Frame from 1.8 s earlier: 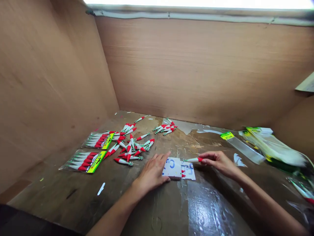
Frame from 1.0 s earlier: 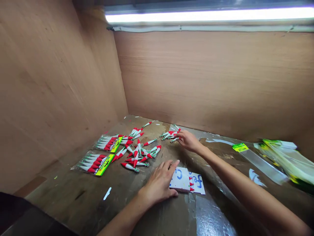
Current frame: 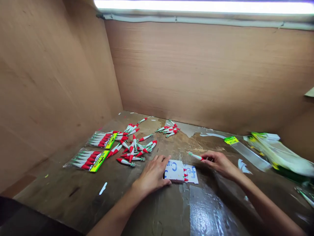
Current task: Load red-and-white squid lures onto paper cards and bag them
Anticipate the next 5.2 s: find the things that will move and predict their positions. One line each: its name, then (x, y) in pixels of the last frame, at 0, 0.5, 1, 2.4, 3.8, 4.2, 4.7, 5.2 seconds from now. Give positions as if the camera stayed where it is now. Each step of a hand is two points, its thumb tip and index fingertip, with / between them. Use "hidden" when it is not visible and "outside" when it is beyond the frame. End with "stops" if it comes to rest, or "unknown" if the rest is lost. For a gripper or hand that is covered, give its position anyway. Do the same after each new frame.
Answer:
white cardboard sleeve with blue lettering: (180, 172) (179, 170) (181, 171) (222, 201) outside (253, 230) (244, 229) (237, 230)
red-and-white squid lure: (196, 157) (185, 166) hidden hidden hidden hidden hidden hidden
red-and-white squid lure: hidden hidden hidden (226, 156) (257, 208) (273, 211) (258, 218) (237, 213)
left hand: (169, 183)/(171, 157) (170, 182)/(172, 159) (170, 187)/(172, 157) (203, 206)/(207, 179) outside/(224, 205) (222, 232)/(230, 205) (215, 233)/(225, 205) outside/(219, 205)
right hand: (201, 160)/(199, 160) (185, 166)/(185, 167) (171, 131)/(168, 129) (229, 161)/(220, 161) (271, 218)/(265, 212) (292, 226)/(283, 218) (276, 230)/(265, 221) (238, 213)/(234, 212)

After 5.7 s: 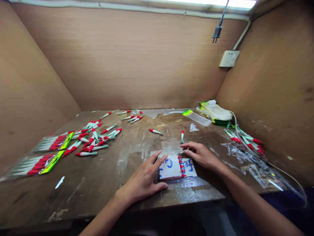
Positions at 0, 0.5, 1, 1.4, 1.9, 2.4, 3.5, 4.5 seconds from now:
white cardboard sleeve with blue lettering: (177, 168) (176, 166) (169, 158) (167, 158) (167, 158) (162, 159) (180, 161) (185, 165)
clear bag with yellow header: (197, 117) (197, 117) (184, 122) (168, 128) (148, 149) (141, 134) (146, 152) (144, 152)
left hand: (164, 184)/(167, 156) (167, 182)/(172, 156) (162, 176)/(166, 151) (160, 151)/(159, 127) (155, 143)/(154, 152) (140, 136)/(141, 134) (147, 163)/(152, 153) (161, 171)/(162, 155)
right hand: (185, 152)/(181, 148) (211, 119)/(211, 116) unknown

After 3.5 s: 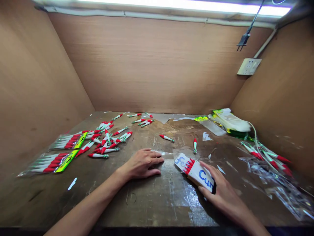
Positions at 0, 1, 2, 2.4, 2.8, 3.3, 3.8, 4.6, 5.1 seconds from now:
white cardboard sleeve with blue lettering: (196, 173) (202, 179) (193, 179) (200, 186) (197, 180) (194, 179) (197, 179) (193, 182) (189, 180)
left hand: (160, 172)/(165, 161) (175, 182)/(176, 164) (171, 164)/(175, 163) (172, 170)/(177, 168) (176, 178)/(181, 171) (176, 183)/(181, 169) (174, 188)/(171, 160) (177, 193)/(173, 162) (173, 180)/(177, 171)
right hand: (204, 186)/(202, 164) (212, 193)/(210, 167) (204, 195)/(200, 167) (217, 203)/(208, 168) (207, 193)/(201, 163) (203, 192)/(201, 164) (206, 192)/(202, 164) (202, 195)/(198, 167) (196, 194)/(195, 165)

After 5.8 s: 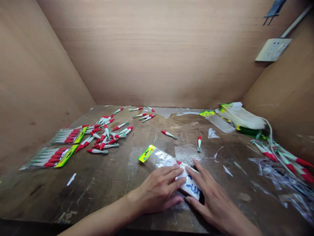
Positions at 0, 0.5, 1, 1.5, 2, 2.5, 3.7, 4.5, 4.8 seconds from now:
white cardboard sleeve with blue lettering: (187, 184) (187, 177) (120, 102) (121, 113) (134, 117) (151, 135) (232, 152) stops
clear bag with yellow header: (164, 163) (163, 160) (138, 121) (131, 127) (140, 140) (154, 170) (167, 172) (172, 158) (170, 159)
left hand: (181, 200)/(186, 181) (186, 199)/(195, 163) (145, 122)/(145, 100) (136, 125)/(137, 110) (134, 117)/(141, 106) (140, 129)/(161, 127) (150, 129)/(169, 130) (172, 152)/(170, 150) (171, 153)/(168, 153)
right hand: (193, 195)/(188, 169) (194, 194)/(193, 170) (210, 155)/(223, 133) (201, 157)/(203, 140) (197, 161)/(195, 146) (191, 155)/(189, 139) (172, 169)/(168, 165) (176, 154)/(175, 156) (179, 148)/(179, 148)

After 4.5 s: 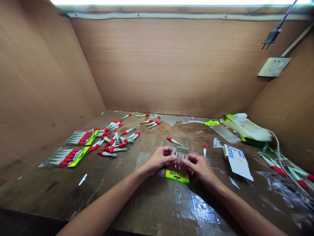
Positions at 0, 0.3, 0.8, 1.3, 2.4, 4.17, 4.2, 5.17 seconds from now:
clear bag with yellow header: (179, 164) (177, 165) (179, 172) (172, 178) (177, 165) (178, 167) (178, 167) (179, 181)
left hand: (179, 158)/(177, 156) (178, 159)/(175, 160) (181, 167)/(177, 162) (177, 174)/(178, 160) (181, 163)/(179, 152) (185, 165)/(180, 163) (185, 165)/(180, 164) (177, 153)/(180, 154)
right hand: (183, 160)/(182, 163) (186, 155)/(185, 155) (190, 155)/(191, 156) (184, 162)/(181, 161) (184, 161)/(180, 160) (187, 157)/(185, 151) (188, 156)/(185, 151) (186, 158)/(184, 161)

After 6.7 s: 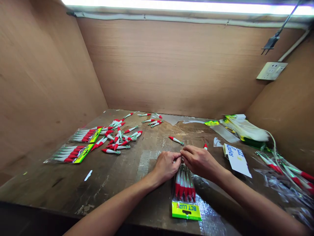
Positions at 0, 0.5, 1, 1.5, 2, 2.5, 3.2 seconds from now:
clear bag with yellow header: (185, 189) (185, 176) (185, 173) (183, 177) (181, 180) (181, 185) (178, 190)
thin clear adhesive backing strip: hidden (192, 142) (216, 131) hidden hidden hidden hidden
left hand: (180, 159)/(181, 165) (182, 151)/(184, 148) (180, 145)/(181, 144) (183, 155)/(179, 158) (180, 158)/(178, 161) (181, 172)/(180, 158) (179, 172)/(183, 166)
right hand: (185, 157)/(183, 157) (197, 136)/(194, 137) (228, 134)/(221, 130) (189, 155)/(187, 158) (186, 159)/(185, 161) (186, 161)/(184, 162) (188, 167)/(183, 169)

